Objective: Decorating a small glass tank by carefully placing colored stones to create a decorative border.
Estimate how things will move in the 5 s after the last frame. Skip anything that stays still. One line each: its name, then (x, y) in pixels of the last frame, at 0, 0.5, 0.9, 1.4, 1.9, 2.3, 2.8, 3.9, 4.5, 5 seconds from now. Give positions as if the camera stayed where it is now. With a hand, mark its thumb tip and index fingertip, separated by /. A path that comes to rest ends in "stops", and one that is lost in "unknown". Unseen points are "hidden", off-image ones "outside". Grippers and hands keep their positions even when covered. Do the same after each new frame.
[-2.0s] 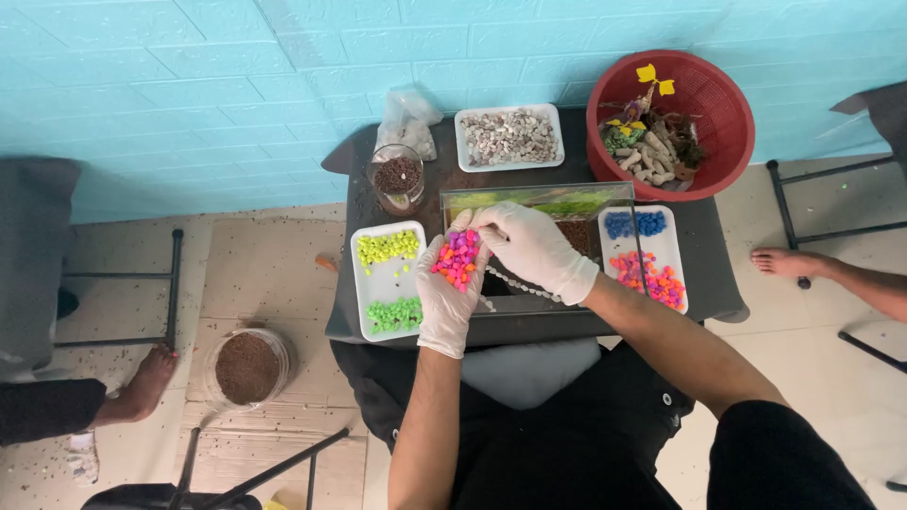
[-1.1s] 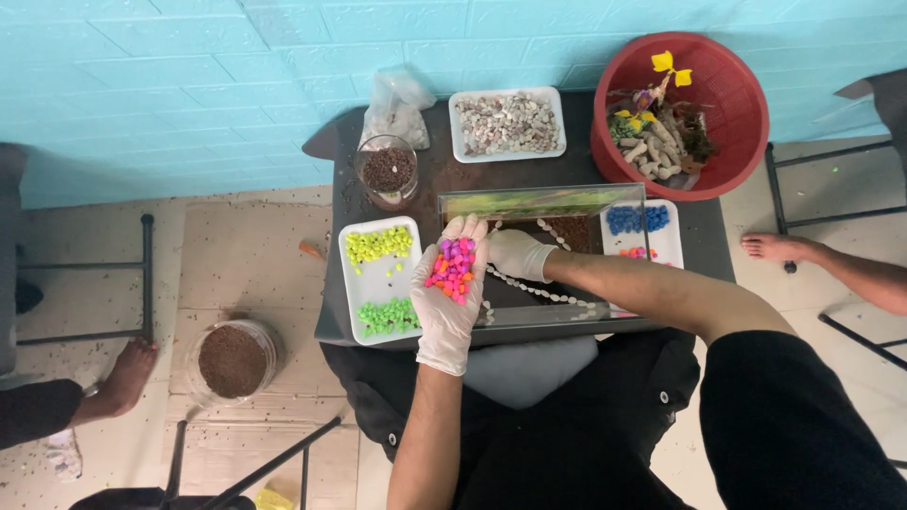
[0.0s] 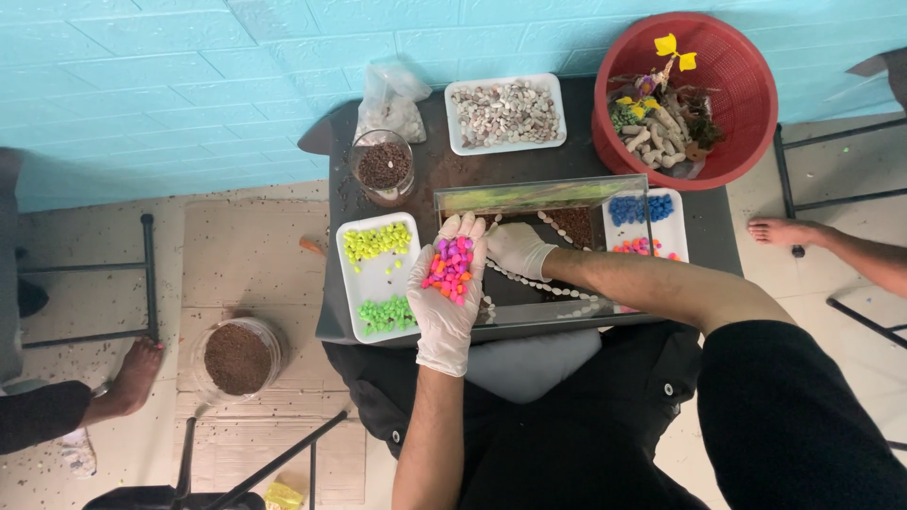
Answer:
left hand: (429, 247)/(453, 218) (429, 248)/(453, 219) (429, 248)/(453, 220) (429, 249)/(451, 220) (428, 250)/(450, 220) (428, 249)/(450, 219) (427, 247)/(449, 218) (428, 248)/(455, 222) (427, 246)/(446, 222) (415, 245)/(432, 218)
right hand: (475, 250)/(494, 252) (475, 252)/(493, 253) (471, 251)/(490, 251) (469, 252)/(489, 252) (470, 252)/(489, 254) (470, 249)/(492, 252) (485, 236)/(494, 237) (460, 278)/(463, 275) (464, 258)/(466, 254) (511, 228)/(506, 236)

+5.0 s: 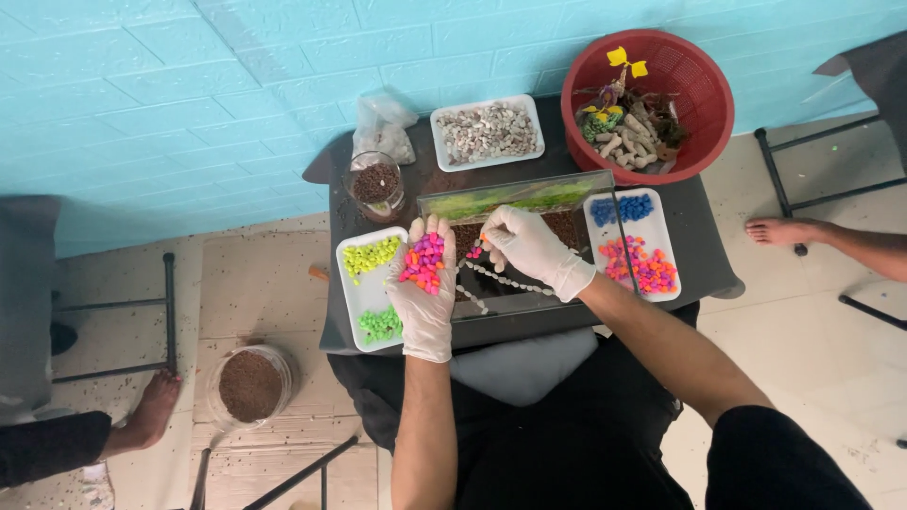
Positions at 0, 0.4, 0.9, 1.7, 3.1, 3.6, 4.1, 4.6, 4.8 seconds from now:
right hand: (490, 227)/(488, 235) (478, 253)/(497, 249) (479, 259)/(482, 262) (484, 257)/(492, 270) (473, 253)/(481, 267) (469, 257)/(481, 267) (472, 260)/(483, 266) (472, 264)/(482, 266) (472, 268)/(481, 267)

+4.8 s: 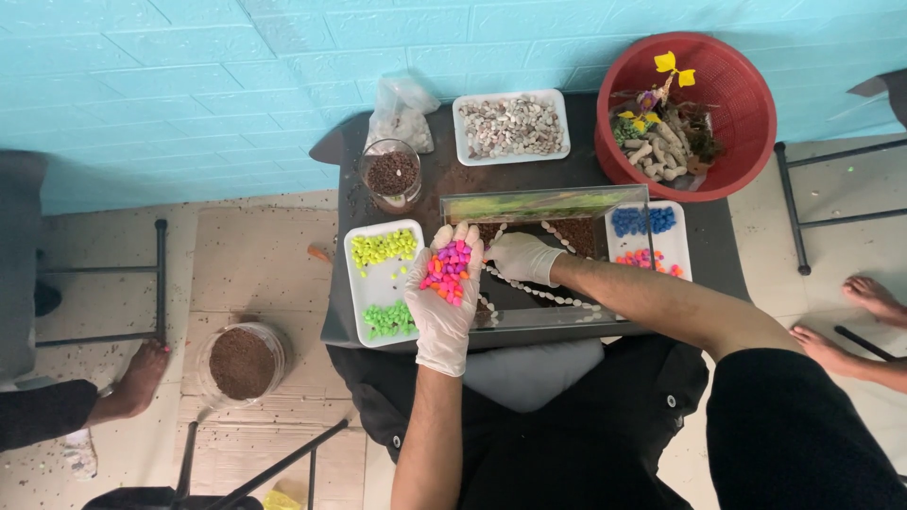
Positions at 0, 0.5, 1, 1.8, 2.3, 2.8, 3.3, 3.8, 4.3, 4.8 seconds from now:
right hand: (485, 267)/(494, 266) (485, 267)/(494, 269) (489, 268)/(498, 267) (502, 244)/(495, 253) (496, 257)/(490, 251) (446, 275)/(438, 254) (453, 263)/(454, 260) (515, 264)/(514, 266) (491, 266)/(500, 269) (485, 253)/(497, 266)

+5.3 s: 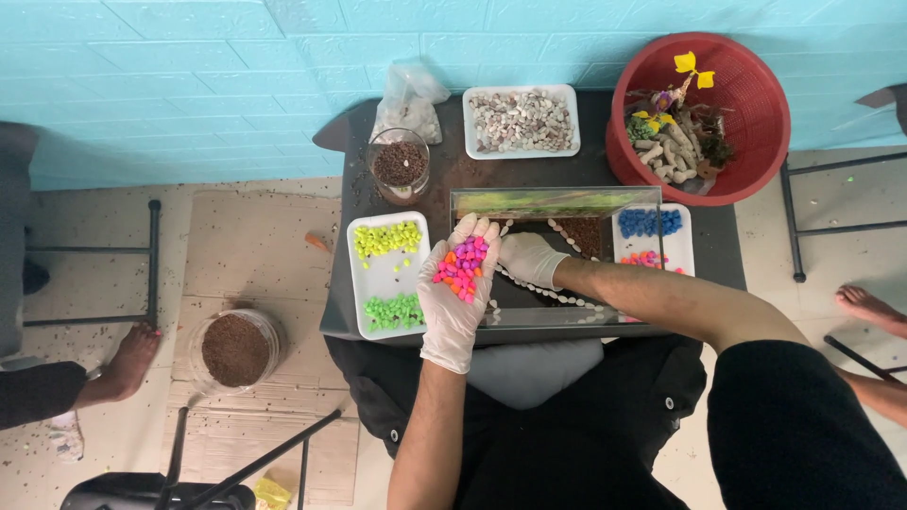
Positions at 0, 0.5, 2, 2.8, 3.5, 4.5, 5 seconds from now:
right hand: (490, 244)/(504, 262) (491, 249)/(506, 264) (463, 263)/(466, 255) (523, 255)/(522, 250) (507, 248)/(513, 249) (508, 245)/(509, 235) (509, 245)/(511, 247)

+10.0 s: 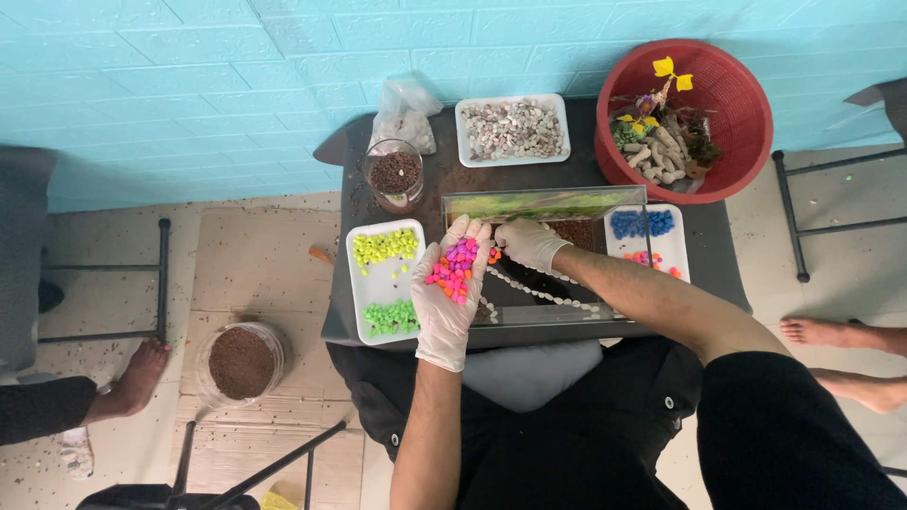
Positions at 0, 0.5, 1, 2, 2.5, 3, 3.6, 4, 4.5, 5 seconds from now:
handful of pink, purple and orange stones: (453, 268) (453, 267) (451, 270) (442, 285) (447, 286) (452, 270) (454, 271) (454, 272) (451, 264) (450, 264)
left hand: (435, 245)/(459, 220) (434, 243)/(459, 218) (435, 244)/(463, 219) (433, 246)/(456, 242) (428, 241)/(444, 252) (437, 238)/(455, 232) (443, 239)/(456, 238) (439, 237)/(455, 239) (435, 242)/(456, 215) (434, 242)/(456, 216)
right hand: (503, 249)/(497, 250) (516, 250)/(513, 250) (469, 274)/(464, 268) (442, 286)/(443, 284) (445, 278)/(437, 276) (466, 253)/(454, 243) (455, 252)/(468, 247) (459, 248)/(469, 244) (513, 252)/(507, 254) (492, 258)/(493, 260)

